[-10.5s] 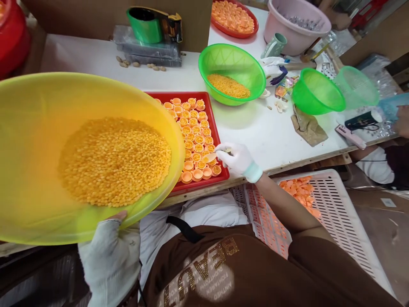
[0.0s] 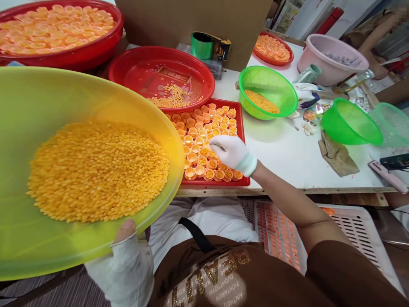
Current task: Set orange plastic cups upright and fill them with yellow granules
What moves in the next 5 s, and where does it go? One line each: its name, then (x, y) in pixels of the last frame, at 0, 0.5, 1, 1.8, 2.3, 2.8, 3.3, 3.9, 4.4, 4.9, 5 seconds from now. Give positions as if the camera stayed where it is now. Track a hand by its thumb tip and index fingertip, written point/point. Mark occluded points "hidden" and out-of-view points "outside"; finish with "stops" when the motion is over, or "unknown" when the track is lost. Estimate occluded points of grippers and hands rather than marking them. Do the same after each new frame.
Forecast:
large yellow-green plastic bowl of granules: (77, 169) (59, 168) (62, 169) (44, 166) (62, 166) (72, 164) (39, 165) (57, 172) (70, 169) (50, 163) (43, 164)
small translucent plastic spoon: (207, 149) (158, 173) (204, 152) (152, 176) (194, 160) (192, 159) (155, 177) (196, 164) (206, 161) (155, 173) (151, 179)
left hand: (138, 215)/(99, 203) (142, 215)/(106, 203) (139, 214)/(107, 200) (144, 215)/(111, 209) (139, 215)/(97, 203) (142, 215)/(101, 203) (144, 217)/(101, 209) (131, 220)/(87, 208) (136, 217)/(103, 201) (147, 215)/(102, 208) (149, 215)/(110, 208)
right hand: (213, 146)/(211, 150) (165, 165)/(162, 171) (212, 146)/(210, 148) (156, 170)/(154, 171) (200, 152)/(200, 153) (200, 160)/(194, 163) (162, 168)/(159, 169) (203, 160)/(200, 160) (212, 157)/(208, 159) (160, 169)/(157, 177) (154, 175)/(150, 179)

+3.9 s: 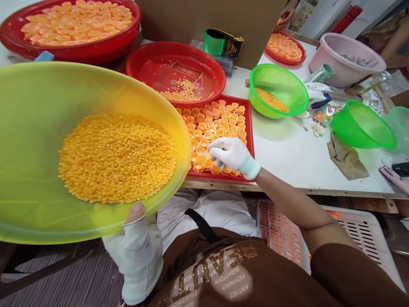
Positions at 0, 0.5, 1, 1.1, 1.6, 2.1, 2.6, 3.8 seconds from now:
large yellow-green plastic bowl of granules: (85, 152) (95, 151) (79, 144) (74, 144) (80, 155) (85, 155) (91, 155) (91, 151)
small translucent plastic spoon: (206, 156) (215, 154) (168, 162) (163, 167) (194, 145) (203, 149) (207, 144) (210, 145)
left hand: (147, 202)/(108, 188) (151, 200)/(121, 183) (160, 199)/(120, 190) (162, 200)/(127, 190) (144, 200)/(117, 185) unknown
right hand: (213, 153)/(209, 153) (221, 151)/(217, 153) (172, 158)/(169, 165) (166, 163)/(162, 167) (202, 137)/(200, 138) (209, 146)/(206, 146) (211, 145)/(208, 144) (219, 146)/(213, 150)

